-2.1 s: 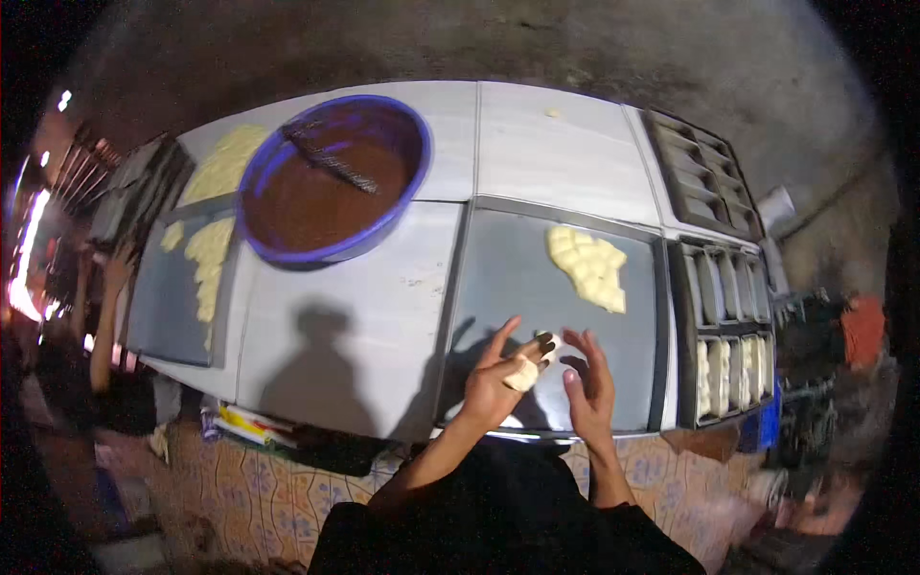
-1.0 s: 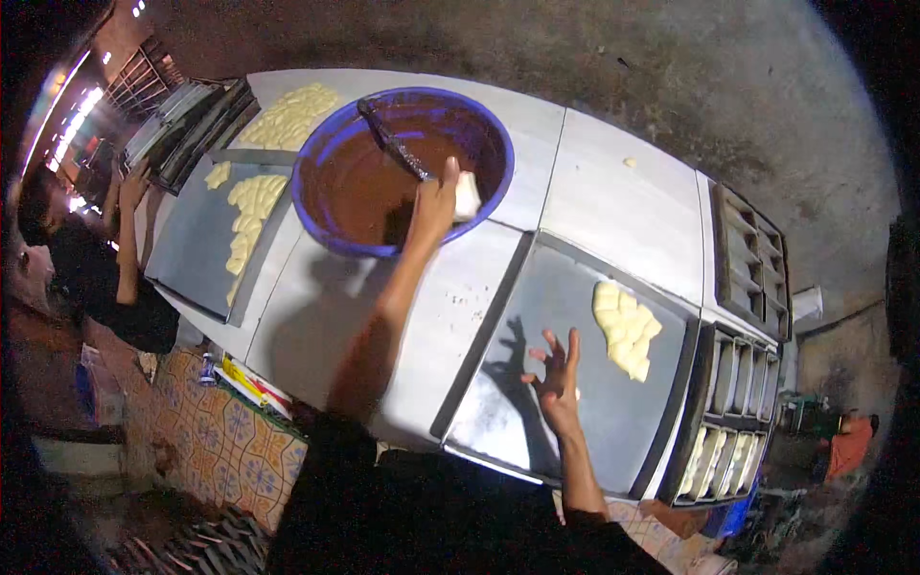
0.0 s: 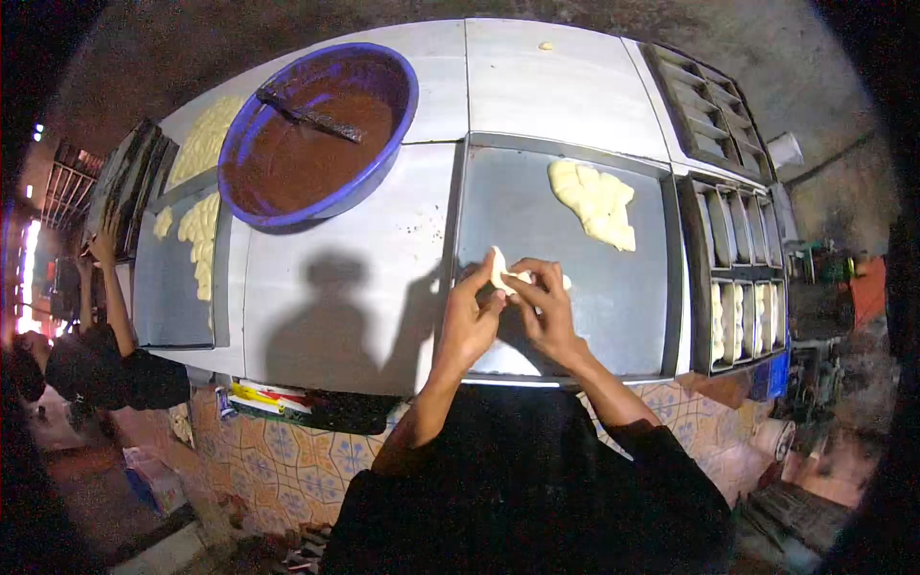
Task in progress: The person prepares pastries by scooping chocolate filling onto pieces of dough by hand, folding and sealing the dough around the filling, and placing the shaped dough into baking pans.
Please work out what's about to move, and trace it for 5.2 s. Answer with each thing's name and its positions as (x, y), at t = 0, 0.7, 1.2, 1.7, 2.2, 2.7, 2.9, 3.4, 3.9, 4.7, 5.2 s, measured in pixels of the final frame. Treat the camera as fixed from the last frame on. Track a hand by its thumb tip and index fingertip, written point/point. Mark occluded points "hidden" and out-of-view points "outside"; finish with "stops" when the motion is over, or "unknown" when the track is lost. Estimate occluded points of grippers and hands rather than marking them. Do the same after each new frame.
filled dough piece: (505, 276) (540, 345) (567, 307) (572, 307) stops
filled dough piece: hidden hidden hidden (583, 295) (491, 309) (508, 291) (515, 296) (488, 264) (463, 235) (514, 326) (585, 290)
left hand: (501, 284)/(495, 256) (543, 340)/(541, 300) (468, 303)/(465, 293) (485, 306)/(486, 298) (481, 288)/(490, 269) (507, 296)/(503, 286) (486, 287)/(500, 285) (338, 130)/(359, 147) (377, 182)/(446, 201) (512, 307)/(512, 314) (500, 321)/(500, 301)
right hand: (512, 298)/(508, 270) (539, 343)/(530, 326) (586, 302)/(594, 261) (580, 296)/(584, 286) (518, 333)/(509, 315) (524, 281)/(512, 264) (495, 291)/(479, 275) (532, 239)/(510, 202) (488, 238)/(468, 235) (520, 317)/(517, 305) (582, 302)/(580, 275)

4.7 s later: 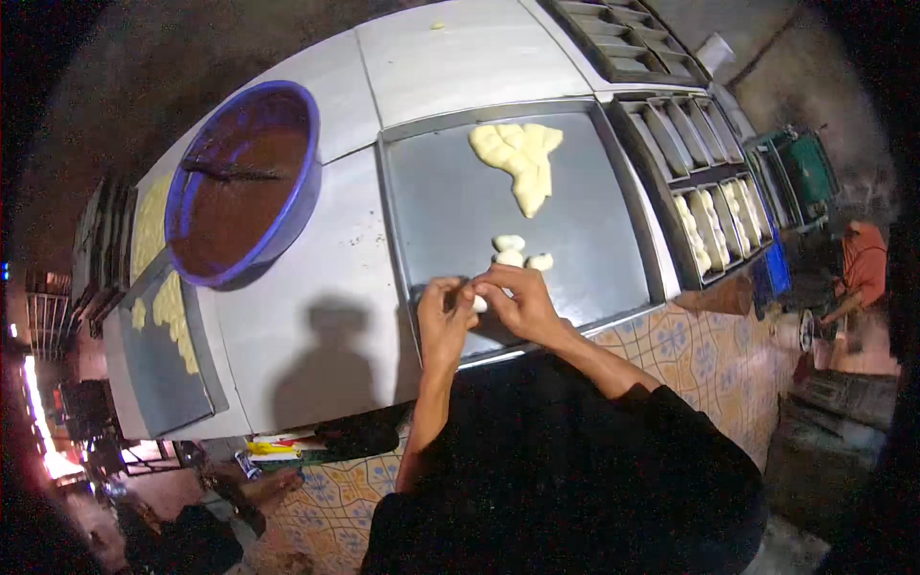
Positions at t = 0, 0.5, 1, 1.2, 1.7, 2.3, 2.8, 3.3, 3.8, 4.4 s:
filled dough piece: (477, 302) (543, 245) (534, 253) hidden hidden hidden hidden hidden hidden hidden
cluster of filled dough pieces: (507, 250) (507, 250) (507, 250) (511, 255) (536, 244) (652, 152) (659, 161) stops
filled dough piece: hidden hidden hidden hidden hidden hidden (526, 146) (638, 175) (408, 310) (461, 270)
filled dough piece: hidden hidden hidden hidden hidden hidden hidden hidden (639, 194) (581, 212)
left hand: (469, 284)/(473, 291) (461, 301)/(454, 281) (425, 311)/(426, 300) (430, 307)/(430, 295) (419, 310)/(422, 296) (393, 297)/(392, 291) (427, 320)/(424, 309) (528, 281)/(500, 236) (372, 289)/(409, 293) (442, 276)/(442, 255)
right hand: (479, 291)/(472, 280) (544, 258)/(533, 232) (531, 269)/(530, 238) (521, 280)/(526, 235) (538, 213)/(524, 214) (648, 150)/(651, 137) (533, 148)/(538, 142) (629, 188)/(627, 166) (637, 199)/(628, 178) (456, 280)/(445, 245)

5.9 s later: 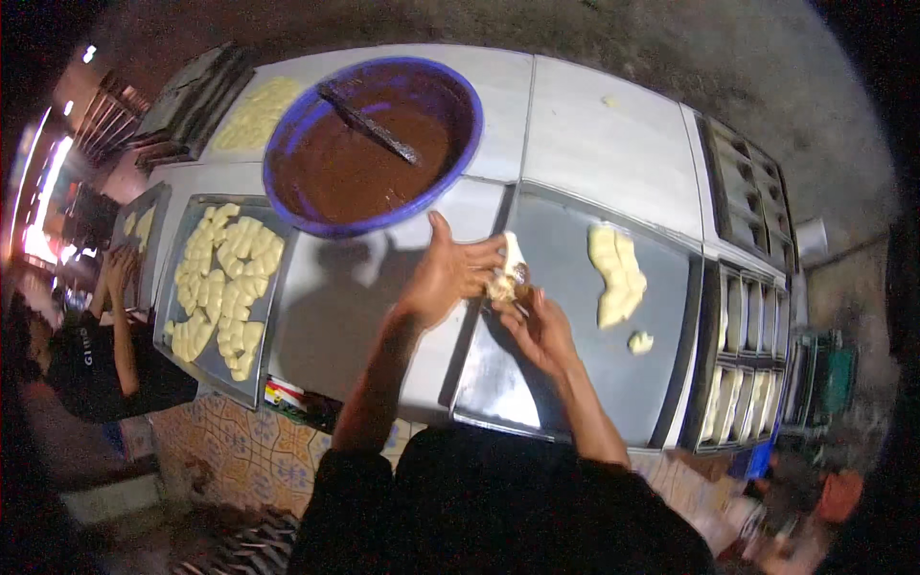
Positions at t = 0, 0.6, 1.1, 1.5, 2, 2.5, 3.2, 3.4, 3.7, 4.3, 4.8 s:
filled dough piece: (507, 270) (539, 360) (533, 382) (551, 356) stops
filled dough piece: (641, 342) (641, 342) (641, 342) (641, 342) (557, 352) (548, 352) (397, 204) (463, 216) (523, 313) (534, 389) (569, 331)
left hand: (432, 203)/(483, 227) (532, 360)/(536, 348) (532, 377)/(534, 356) (532, 378)/(540, 346) (545, 359)/(547, 333) (500, 335)/(542, 328) (405, 144)/(412, 191) (444, 171)/(471, 205) (513, 316)/(515, 291) (532, 369)/(527, 365) (527, 360)/(523, 334)
right hand: (528, 304)/(518, 277) (550, 355)/(550, 342) (535, 371)/(535, 341) (580, 350)/(600, 319) (564, 351)/(568, 333) (529, 369)/(541, 301) (542, 339)/(562, 285) (546, 313)/(550, 285) (530, 328)/(532, 308) (537, 378)/(535, 366) (565, 341)/(564, 319)

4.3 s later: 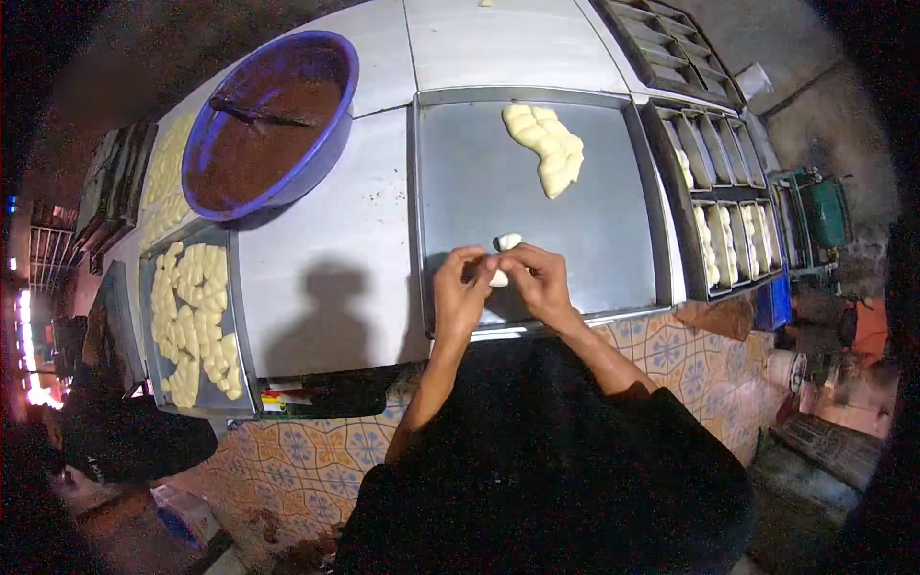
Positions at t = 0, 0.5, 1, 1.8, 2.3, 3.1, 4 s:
filled dough piece: (497, 275) (518, 211) (514, 224) stops
small dough piece: hidden hidden hidden (671, 246) (605, 225) stops
small dough piece: hidden hidden hidden hidden hidden (539, 269) (484, 283)
small dough piece: hidden hidden hidden hidden hidden (622, 263) (594, 239)
left hand: (491, 259)/(486, 258) (483, 252)/(470, 230) (485, 249)/(466, 224) (515, 243)/(518, 230) (455, 252)/(450, 236) (546, 283)/(547, 282) (477, 288)/(472, 256)
right hand: (498, 264)/(493, 254) (521, 225)/(512, 205) (577, 167)/(579, 156) (696, 232)/(672, 206) (530, 199)/(541, 194) (645, 262)/(641, 249) (593, 186)/(589, 178)

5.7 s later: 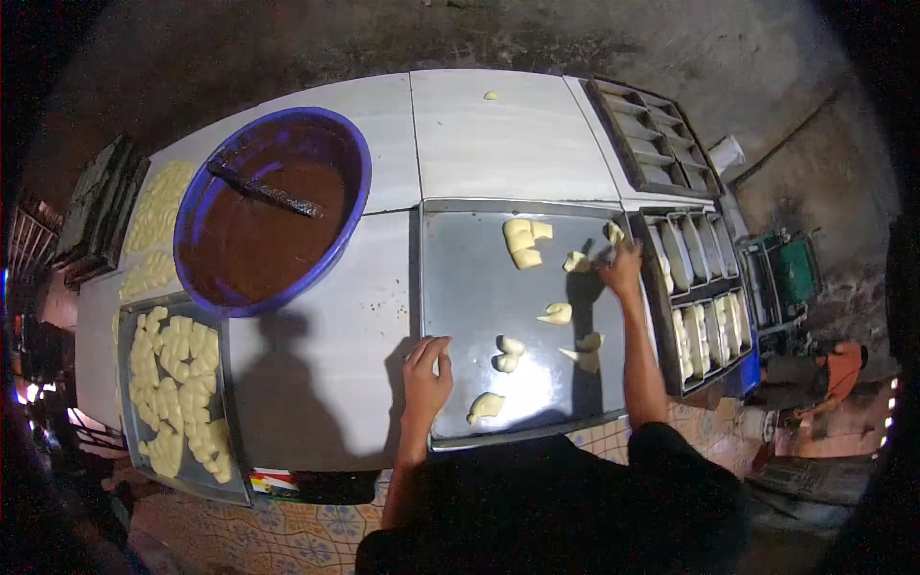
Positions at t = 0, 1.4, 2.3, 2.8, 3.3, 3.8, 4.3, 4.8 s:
small dough piece: hidden (486, 306) (477, 285) stops
elongated dough piece: hidden (448, 332) (457, 352) (445, 356) stops
filled dough piece: (542, 230) (542, 230) (519, 245) (472, 344) (478, 378) (416, 317) (360, 258) (466, 368)
left hand: (441, 351)/(446, 338) (477, 354)/(422, 305) (467, 340)/(463, 322) (466, 340)/(440, 307) (461, 364)/(472, 358) (276, 204)/(281, 223) (318, 207)/(359, 230) (466, 375)/(459, 352)
right hand: (597, 248)/(608, 231) (485, 304)/(484, 287) (511, 245)/(516, 239) (484, 345)/(480, 318) (465, 373)/(454, 349) (480, 343)/(463, 276) (473, 319)/(465, 286) (484, 372)/(476, 363)

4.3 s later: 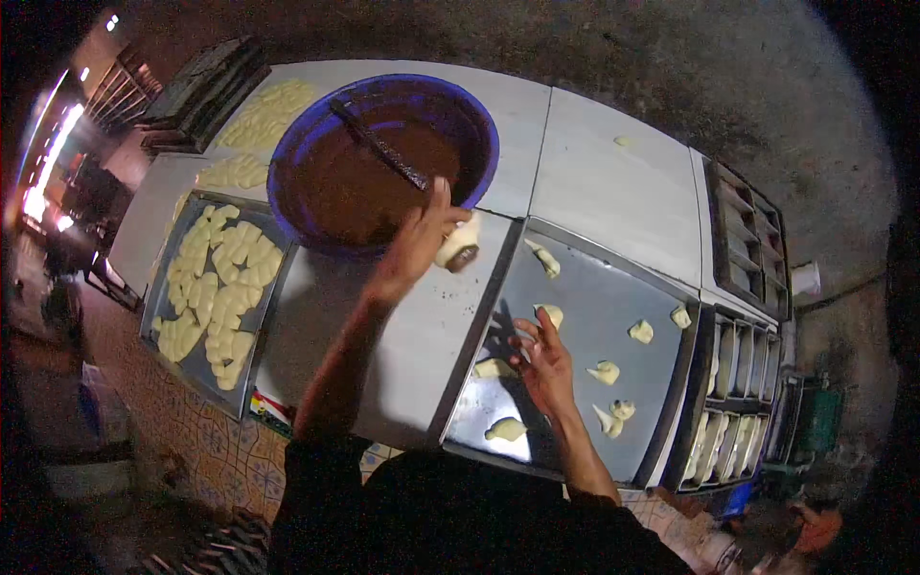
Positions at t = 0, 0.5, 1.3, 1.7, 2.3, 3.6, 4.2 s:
filled dough piece: (604, 372) (604, 372) (604, 372) (601, 366) (527, 398) (516, 363) (539, 423)
filled dough piece: (459, 244) (511, 383) (570, 411) (560, 416) hidden hidden hidden
left hand: (437, 181)/(462, 216) (506, 390)/(508, 367) (524, 412)/(527, 402) (499, 391)/(502, 387) (531, 399)/(533, 394) (499, 350)/(501, 342) (536, 407)/(529, 406)
right hand: (535, 342)/(537, 308) (522, 394)/(519, 383) (555, 417)/(581, 383) (595, 373)/(604, 352) (544, 385)/(526, 368) (535, 370)/(526, 372) (538, 418)/(539, 407)

